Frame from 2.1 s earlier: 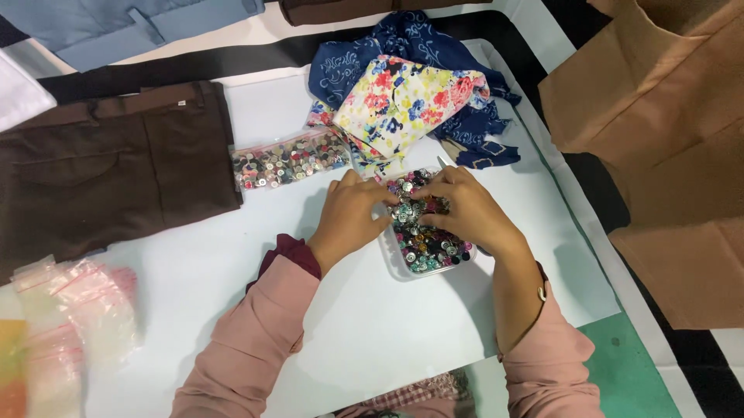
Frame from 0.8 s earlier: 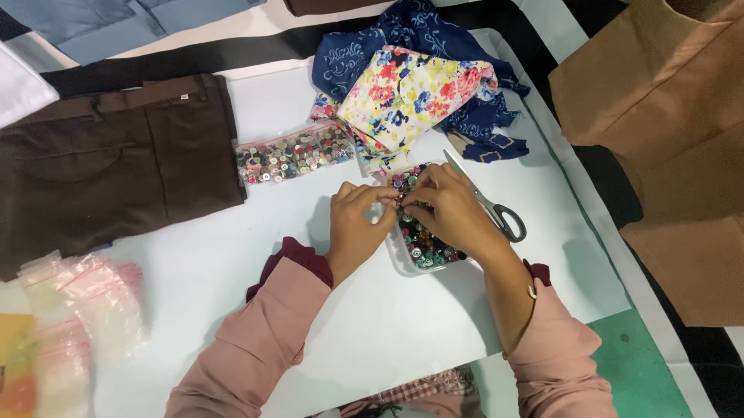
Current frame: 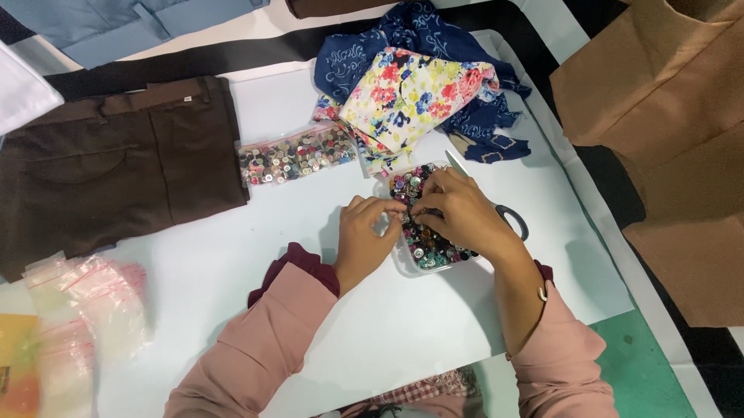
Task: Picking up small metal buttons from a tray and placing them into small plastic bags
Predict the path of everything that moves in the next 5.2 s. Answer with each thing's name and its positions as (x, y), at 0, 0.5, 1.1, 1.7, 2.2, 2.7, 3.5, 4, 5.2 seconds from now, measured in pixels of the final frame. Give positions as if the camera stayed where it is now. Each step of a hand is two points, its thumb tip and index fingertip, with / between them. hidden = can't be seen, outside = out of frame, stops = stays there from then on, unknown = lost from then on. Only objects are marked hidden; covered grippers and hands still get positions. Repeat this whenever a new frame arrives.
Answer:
small silver metal buttons: hidden hidden (329, 240) (293, 255) (299, 260) stops
left hand: (397, 216)/(405, 211) (393, 217)/(399, 209) (323, 245)/(323, 237) (289, 263)/(291, 259) (310, 252)/(314, 240) (398, 227)/(396, 221) (409, 214)/(410, 215) (410, 201)/(408, 199) (281, 271)/(281, 273)
right hand: (418, 219)/(417, 213) (417, 202)/(414, 198) (341, 248)/(332, 237) (307, 253)/(301, 255) (337, 236)/(330, 226) (438, 201)/(433, 194) (438, 221)/(431, 212) (422, 189)/(419, 184) (320, 262)/(319, 261)

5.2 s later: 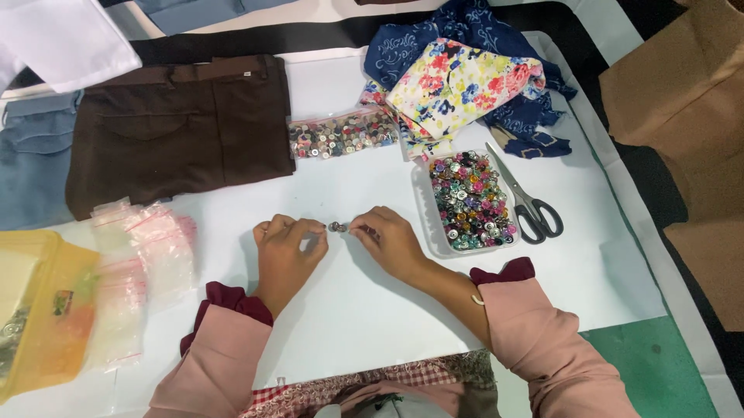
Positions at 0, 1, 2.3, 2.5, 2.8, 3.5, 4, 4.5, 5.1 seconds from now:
left hand: (318, 234)/(318, 235) (331, 235)/(330, 222) (440, 174)/(443, 166) (443, 174)/(442, 166) (442, 174)/(440, 171) (413, 173)/(411, 171) (322, 226)/(322, 220) (323, 242)/(323, 230) (328, 245)/(327, 235)
right hand: (355, 230)/(355, 229) (353, 232)/(345, 225) (465, 164)/(461, 157) (458, 168)/(456, 161) (456, 173)/(456, 164) (459, 173)/(462, 167) (463, 155)/(465, 155) (350, 235)/(348, 236) (350, 237)/(350, 234)

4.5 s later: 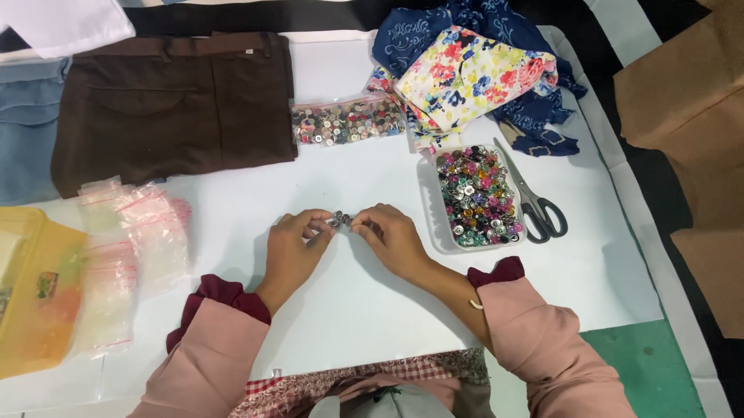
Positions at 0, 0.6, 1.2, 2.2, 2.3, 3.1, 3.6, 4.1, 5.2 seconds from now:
left hand: (329, 232)/(330, 221) (333, 236)/(334, 226) (423, 216)/(427, 206) (450, 194)/(447, 194) (452, 192)/(448, 192) (455, 197)/(450, 195) (454, 199)/(453, 194) (449, 200)/(448, 195) (344, 247)/(338, 246)
right hand: (357, 226)/(356, 227) (357, 228)/(357, 225) (480, 173)/(477, 166) (486, 192)/(486, 184) (482, 189)/(485, 181) (482, 185)/(480, 179) (486, 188)/(481, 181) (486, 176)/(485, 172) (362, 242)/(357, 238)

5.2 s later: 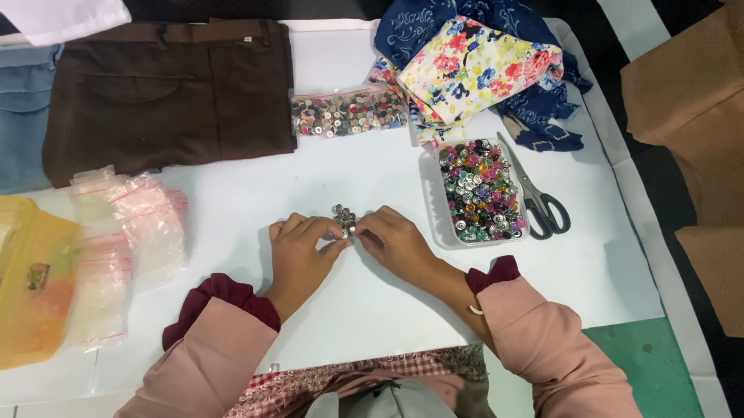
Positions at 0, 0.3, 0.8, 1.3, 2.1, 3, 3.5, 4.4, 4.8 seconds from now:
small clear zip bag with red seal: hidden hidden hidden hidden (100, 287) (82, 310) (53, 333) (294, 207) (312, 192)
left hand: (344, 241)/(338, 241) (342, 240)/(334, 236) (342, 238)/(335, 233) (325, 233)/(329, 223) (123, 318)/(82, 311) (79, 341)/(76, 343) (25, 365)/(26, 367) (293, 217)/(291, 205) (316, 195)/(307, 196)
right hand: (362, 236)/(357, 232) (362, 232)/(357, 228) (363, 232)/(355, 226) (374, 225)/(360, 216) (174, 312)/(154, 319) (114, 300)/(116, 309) (79, 302)/(72, 309) (315, 195)/(295, 185) (320, 175)/(312, 165)

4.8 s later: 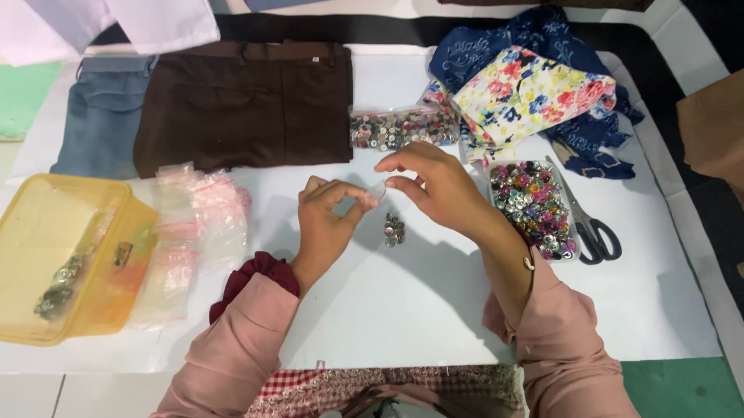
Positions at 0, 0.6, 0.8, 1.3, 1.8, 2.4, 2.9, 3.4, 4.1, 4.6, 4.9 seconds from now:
left hand: (376, 200)/(368, 200) (365, 206)/(365, 212) (385, 221)/(365, 191) (386, 215)/(374, 186) (379, 207)/(371, 188) (375, 206)/(369, 183) (380, 209)/(368, 183) (383, 213)/(371, 188) (375, 204)/(364, 179) stops
right hand: (386, 180)/(381, 170) (381, 203)/(378, 202) (386, 198)/(378, 197) (382, 204)/(377, 198) (400, 205)/(392, 202) (396, 219)/(391, 215) (409, 188)/(403, 183) (380, 200)/(374, 189) (409, 222)/(382, 221) (397, 226)/(386, 226) (404, 208)/(397, 209)

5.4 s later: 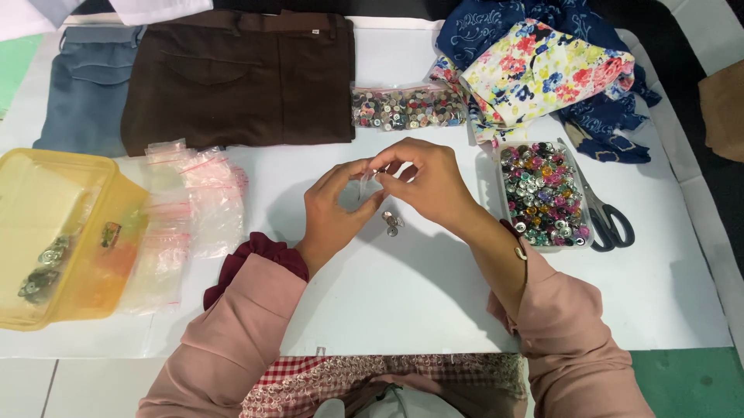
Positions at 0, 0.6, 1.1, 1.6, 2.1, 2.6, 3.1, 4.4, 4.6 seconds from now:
small silver metal buttons: (392, 223) (392, 223) (392, 225) (395, 230) (395, 230) (390, 226) (392, 220) (380, 205) (383, 199)
left hand: (384, 189)/(372, 164) (376, 182)/(361, 153) (375, 182)/(362, 153) (384, 188)/(369, 160) (373, 180)/(359, 153) (375, 183)/(362, 155) (377, 184)/(362, 155) (379, 192)/(367, 154) (392, 202)/(387, 175)
right hand: (379, 177)/(372, 165) (399, 193)/(394, 190) (390, 222)/(384, 222) (378, 172)/(380, 163) (407, 194)/(401, 183) (392, 233)/(387, 231) (395, 223)/(394, 223) (389, 182)/(385, 177) (393, 169)/(385, 160)

